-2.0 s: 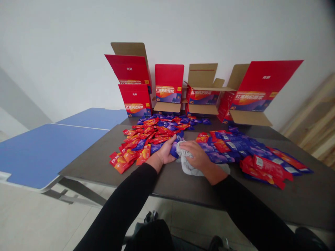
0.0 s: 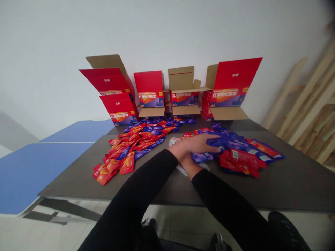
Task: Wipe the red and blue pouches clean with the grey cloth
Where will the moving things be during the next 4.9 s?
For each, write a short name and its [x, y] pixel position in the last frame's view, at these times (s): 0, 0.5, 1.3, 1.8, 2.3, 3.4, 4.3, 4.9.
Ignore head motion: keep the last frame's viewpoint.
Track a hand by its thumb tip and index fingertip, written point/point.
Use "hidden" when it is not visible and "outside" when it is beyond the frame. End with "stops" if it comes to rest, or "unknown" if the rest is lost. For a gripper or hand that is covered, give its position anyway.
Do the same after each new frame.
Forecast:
grey cloth: hidden [172, 146] [175, 157] [174, 156] [174, 156] [170, 168] [179, 159] [167, 166]
blue pouch: [216, 142] [232, 139] hidden hidden hidden hidden hidden hidden
red pouch: hidden hidden hidden [148, 141] [150, 138] [164, 142] [166, 152] [163, 143]
left hand: [220, 150]/[221, 137] [235, 147]/[226, 138] [155, 142]/[151, 140] [148, 145]/[148, 142] [148, 137]/[149, 138] [164, 140]/[170, 141] [165, 142]/[174, 150] [162, 138]/[170, 147]

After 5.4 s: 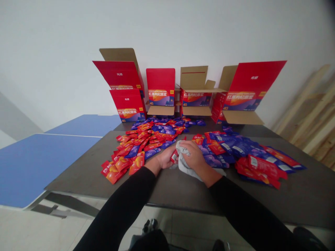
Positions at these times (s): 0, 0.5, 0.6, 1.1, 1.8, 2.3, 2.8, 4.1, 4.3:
grey cloth: [184, 161] [190, 157] [191, 157] [184, 165] [186, 161] [191, 159] [181, 169] [185, 163] [186, 161]
red pouch: [175, 146] [176, 149] [175, 146] [172, 143] [176, 154] [178, 153] [174, 144] [175, 156] [175, 157]
right hand: [183, 152]/[177, 146] [192, 142]/[191, 140] [192, 142]/[191, 140] [183, 153]/[178, 149] [187, 152]/[179, 145] [192, 145]/[187, 139] [180, 162]/[169, 158] [185, 153]/[176, 146] [188, 150]/[180, 142]

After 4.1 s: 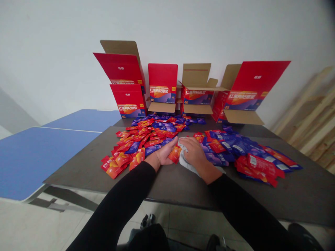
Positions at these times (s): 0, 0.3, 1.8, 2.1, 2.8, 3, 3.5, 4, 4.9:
grey cloth: [185, 160] [186, 158] [187, 142] [186, 147] [185, 158] [185, 157] [185, 157] [185, 156] [181, 165]
left hand: [177, 138]/[188, 145] [182, 151]/[187, 149] unknown
right hand: [186, 150]/[176, 143] [188, 148]/[180, 139] [185, 154]/[186, 146] unknown

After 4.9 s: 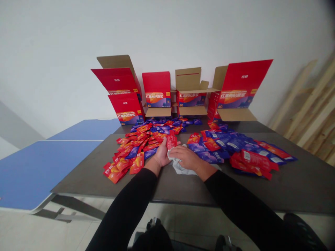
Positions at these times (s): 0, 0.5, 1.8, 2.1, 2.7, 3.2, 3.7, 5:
grey cloth: [180, 166] [183, 159] [179, 162] [185, 155] [187, 154] [180, 166] [186, 157] [183, 157]
red pouch: [172, 141] [176, 148] hidden [176, 150] [170, 144] [171, 144] [175, 153] [174, 153]
left hand: [167, 137]/[179, 140] [173, 139]/[184, 144] [177, 140]/[182, 144] [180, 145]/[180, 149] [171, 141]/[172, 139] [170, 137]/[178, 141] [177, 142]/[184, 146] [180, 144]/[181, 149]
right hand: [178, 159]/[168, 158] [183, 151]/[174, 146] [179, 156]/[169, 149] [187, 145]/[182, 138] [189, 140]/[187, 137] [181, 158]/[169, 156] [188, 147]/[180, 140] [185, 148]/[177, 141]

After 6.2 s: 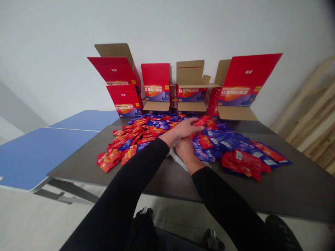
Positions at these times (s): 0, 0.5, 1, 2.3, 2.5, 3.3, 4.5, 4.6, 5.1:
grey cloth: [176, 158] [175, 143] hidden [176, 150] [176, 150] [172, 160] [182, 151] [179, 152] [170, 159]
red pouch: [200, 123] [227, 134] hidden hidden hidden hidden hidden hidden hidden
blue pouch: hidden hidden hidden [162, 133] [164, 134] [167, 134] [170, 142] [167, 139] [169, 138]
left hand: [202, 126]/[200, 122] [195, 135]/[196, 135] [197, 127]/[198, 130] [157, 134]/[160, 134] [160, 134]/[165, 133] [164, 131]/[175, 134] [167, 135]/[176, 139] [165, 133]/[174, 136] [169, 135]/[175, 142]

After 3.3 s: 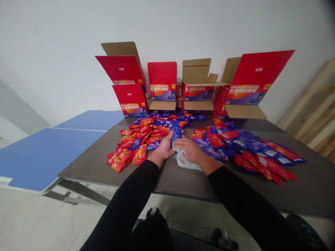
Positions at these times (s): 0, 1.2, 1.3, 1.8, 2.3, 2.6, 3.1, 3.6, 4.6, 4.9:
grey cloth: [183, 159] [192, 150] [189, 151] [181, 158] [189, 151] [191, 149] [185, 154] [184, 157] [187, 151] [180, 159]
blue pouch: [176, 133] [179, 141] [177, 138] [179, 137] [179, 147] [179, 142] [174, 136] [180, 138] [175, 139] [175, 135]
left hand: [174, 130]/[184, 133] [177, 134]/[186, 137] [174, 132]/[184, 135] [179, 134]/[185, 141] [184, 138]/[185, 145] [179, 138]/[182, 141] [177, 135]/[176, 131] [180, 134]/[186, 137] [173, 130]/[180, 137] [174, 131]/[181, 139]
right hand: [183, 152]/[172, 149] [195, 138]/[191, 131] [191, 140]/[186, 133] [181, 151]/[172, 147] [189, 139]/[186, 134] [194, 136]/[192, 132] [187, 145]/[181, 140] [185, 150]/[175, 146] [190, 142]/[185, 135] [181, 153]/[170, 150]

